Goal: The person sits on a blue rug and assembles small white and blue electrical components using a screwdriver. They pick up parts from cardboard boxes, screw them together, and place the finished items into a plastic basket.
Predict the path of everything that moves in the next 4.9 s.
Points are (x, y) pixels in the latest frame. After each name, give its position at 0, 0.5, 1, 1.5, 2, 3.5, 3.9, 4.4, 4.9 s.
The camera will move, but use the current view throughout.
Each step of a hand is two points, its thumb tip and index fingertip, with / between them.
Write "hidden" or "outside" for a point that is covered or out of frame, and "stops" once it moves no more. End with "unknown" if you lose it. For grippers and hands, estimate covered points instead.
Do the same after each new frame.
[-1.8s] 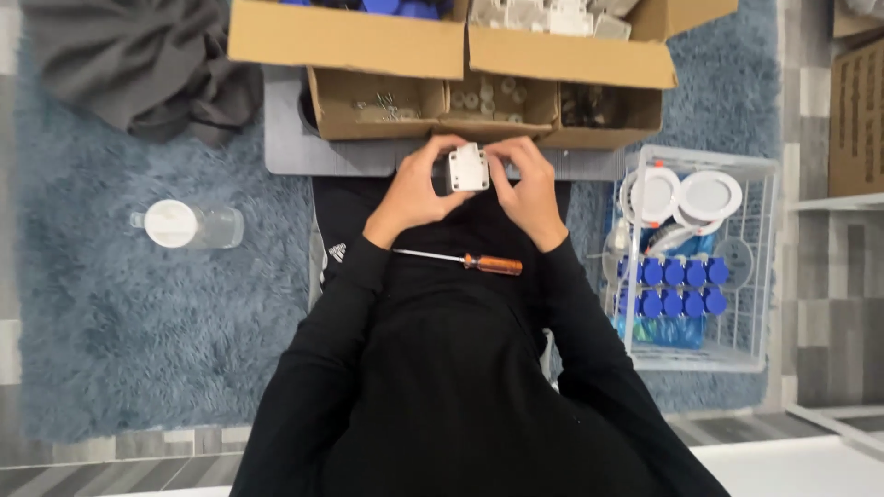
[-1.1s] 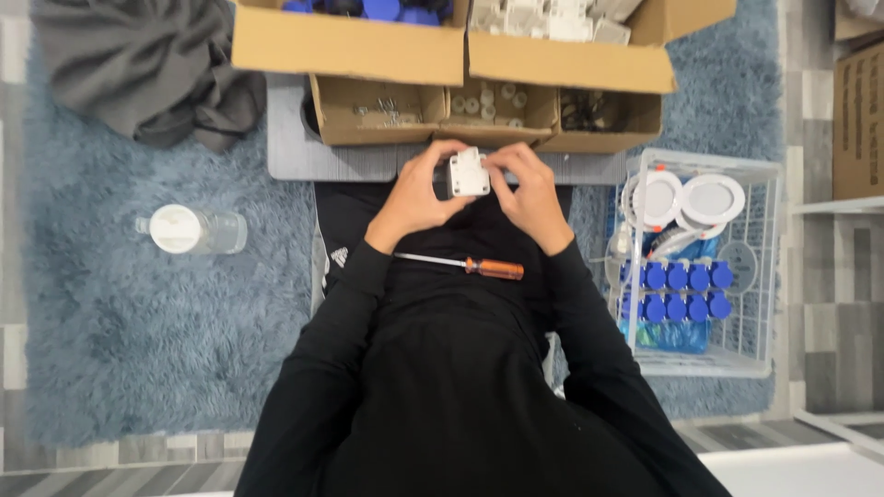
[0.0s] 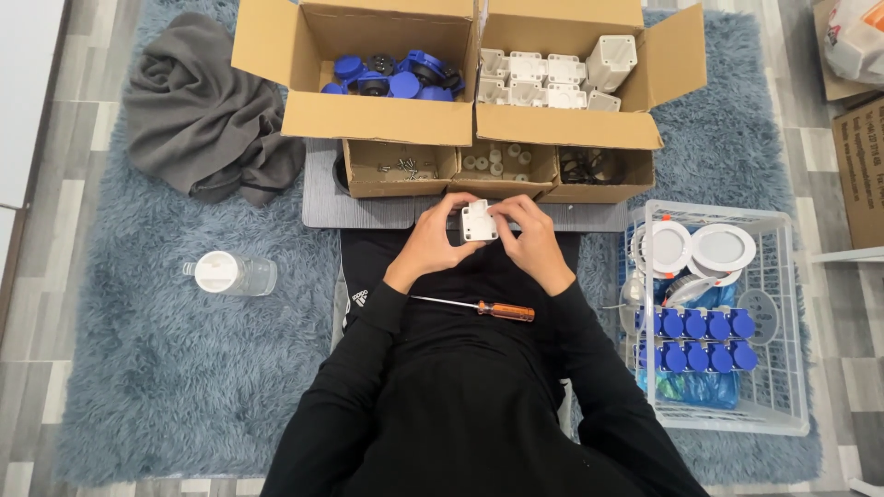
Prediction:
white plastic socket housing: (478, 222) (478, 222) (479, 222) (472, 235) (483, 238) (482, 246) (487, 246) (490, 246) (495, 246)
left hand: (483, 248)/(475, 201) (482, 248)/(475, 201) (483, 249)/(474, 202) (474, 251)/(470, 206) (480, 260)/(475, 217) (475, 256)/(478, 219) (484, 273)/(481, 218) stops
right hand: (498, 215)/(490, 213) (498, 216)/(492, 212) (502, 215)/(496, 211) (509, 214)/(503, 210) (516, 225)/(500, 209) (490, 269)/(499, 218) (500, 261)/(501, 219) (502, 264)/(504, 221) (510, 257)/(507, 218)

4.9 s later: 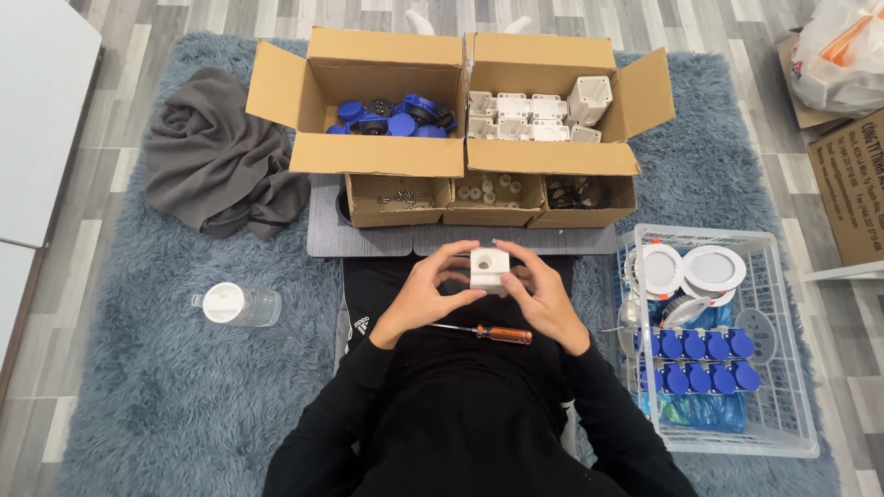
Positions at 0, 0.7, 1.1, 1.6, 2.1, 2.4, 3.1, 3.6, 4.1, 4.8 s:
white plastic socket housing: (489, 269) (486, 267) (479, 253) (489, 231) (555, 207) (581, 200) (495, 208) (447, 228) (376, 217) (184, 233)
left hand: (482, 296)/(477, 243) (486, 297)/(477, 240) (478, 280)/(474, 235) (486, 256)/(480, 211) (554, 228)/(540, 177) (583, 223)/(573, 174) (495, 239)/(488, 188) (440, 259)/(437, 211) (387, 245)/(362, 211) (215, 243)/(153, 239)
right hand: (504, 279)/(499, 243) (501, 279)/(498, 242) (493, 260)/(488, 225) (496, 245)/(491, 209) (561, 231)/(564, 185) (595, 209)/(580, 182) (507, 226)/(503, 192) (451, 255)/(451, 212) (574, 251)/(578, 233) (738, 298)/(734, 314)

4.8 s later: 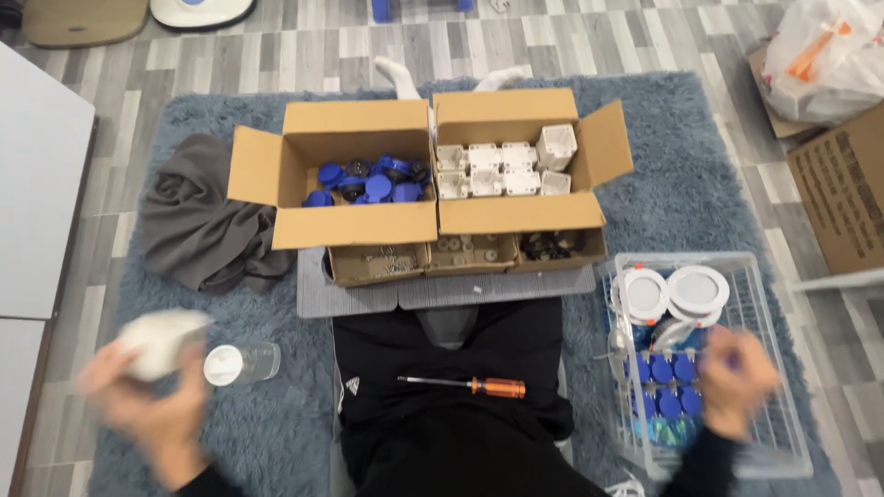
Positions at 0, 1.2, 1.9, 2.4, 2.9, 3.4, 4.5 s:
white plastic socket housing: (163, 342) (553, 174) (555, 182) stops
left hand: (197, 341)/(134, 353) (467, 395)/(471, 373) (468, 395)/(471, 383) (472, 386)/(473, 375) stops
right hand: (720, 335)/(717, 352) (547, 190)/(538, 165) (604, 244)/(604, 225) (686, 391)/(725, 382) (646, 380)/(685, 376) (700, 397)/(744, 404) (636, 383)/(642, 379)

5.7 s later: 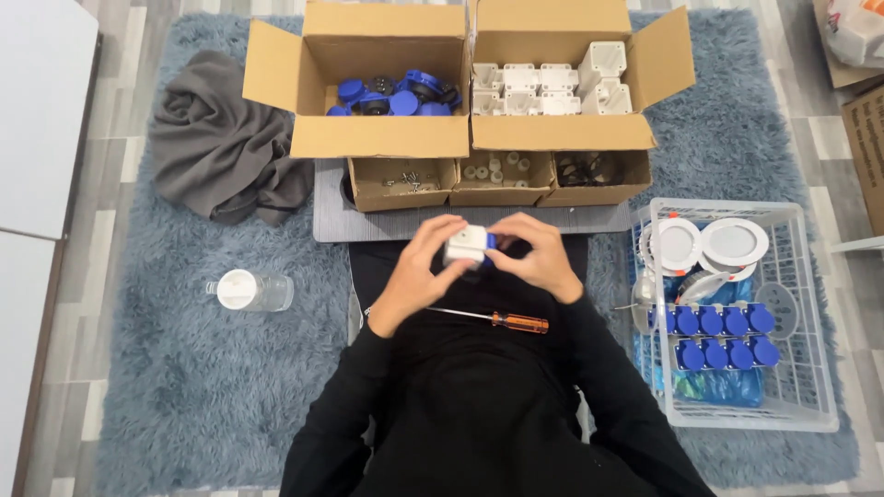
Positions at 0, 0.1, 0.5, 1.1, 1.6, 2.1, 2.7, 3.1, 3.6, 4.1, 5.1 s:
white socket with blue cap: (470, 244) (461, 236) (457, 225) (469, 224) (475, 227) (474, 229) (474, 226) (476, 228) (476, 227) (477, 227) (483, 232)
left hand: (473, 263)/(468, 224) (464, 254)/(459, 219) (460, 242)/(457, 209) (468, 233)/(472, 211) (472, 226)/(474, 214) (476, 228)/(476, 213) (483, 224)/(461, 220) (466, 223)/(479, 219) (480, 225)/(476, 211) (473, 224)/(475, 217) (500, 228)/(494, 221)
right hand: (488, 251)/(490, 232) (483, 243)/(483, 224) (496, 247)/(497, 222) (511, 233)/(512, 214) (467, 240)/(475, 207) stops

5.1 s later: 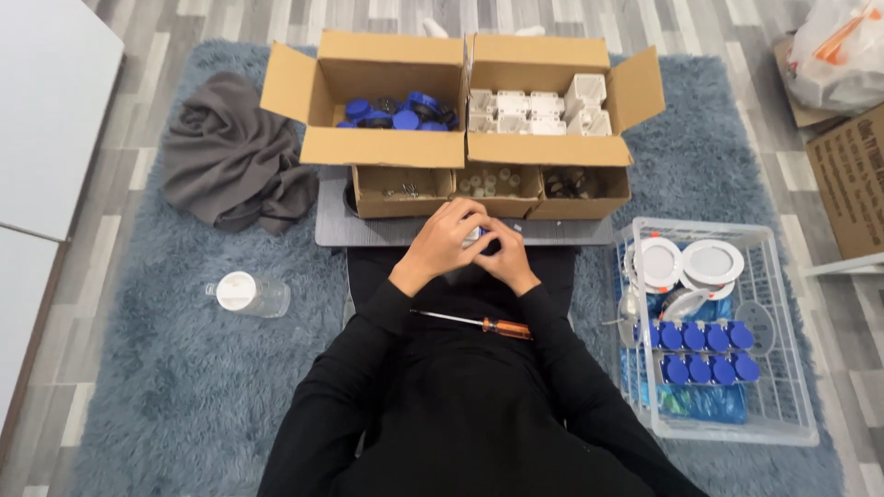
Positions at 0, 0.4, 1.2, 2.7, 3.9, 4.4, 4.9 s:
orange-handled screwdriver: (485, 324) (485, 324) (543, 289) (560, 267) stops
left hand: (492, 233)/(487, 227) (482, 244)/(480, 226) (481, 250)/(479, 231) (480, 253)/(483, 223) stops
right hand: (460, 250)/(475, 222) (485, 268)/(495, 235) (571, 293)/(567, 283) (582, 278)/(585, 264) (585, 270)/(588, 256) (583, 267)/(578, 263) (588, 262)/(576, 267)

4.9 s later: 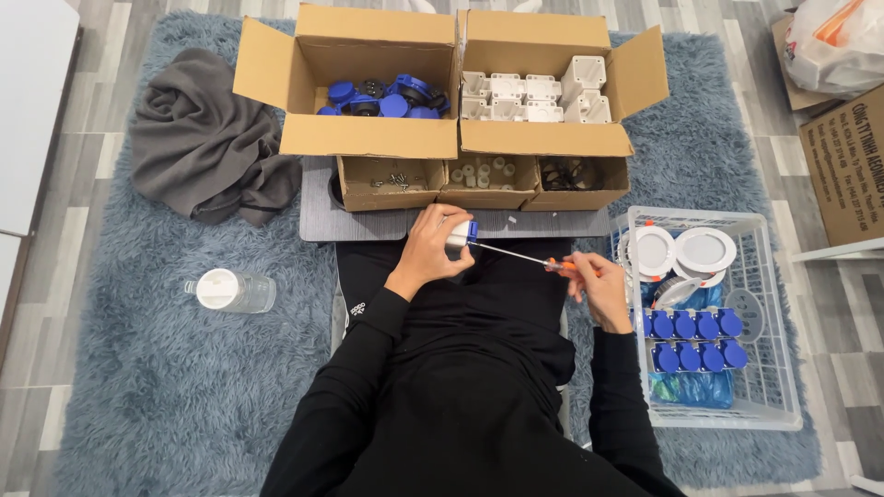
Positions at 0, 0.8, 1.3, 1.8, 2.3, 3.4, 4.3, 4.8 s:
orange-handled screwdriver: (550, 264) (552, 260) (551, 261) (551, 260) (553, 262) (560, 260) (564, 258) (559, 248)
left hand: (466, 248)/(471, 216) (467, 248)/(471, 216) (466, 247)/(471, 216) (466, 247)/(470, 216) (467, 246)/(470, 216) (475, 238)/(480, 235) (410, 181)/(404, 176) (465, 249)/(472, 212)
right hand: (579, 251)/(567, 255) (575, 262)/(575, 251) (578, 258)/(574, 251) (577, 259)/(573, 252) (581, 256)/(572, 253) (588, 262)/(584, 258) (594, 262)/(588, 256) (596, 257)/(589, 243)

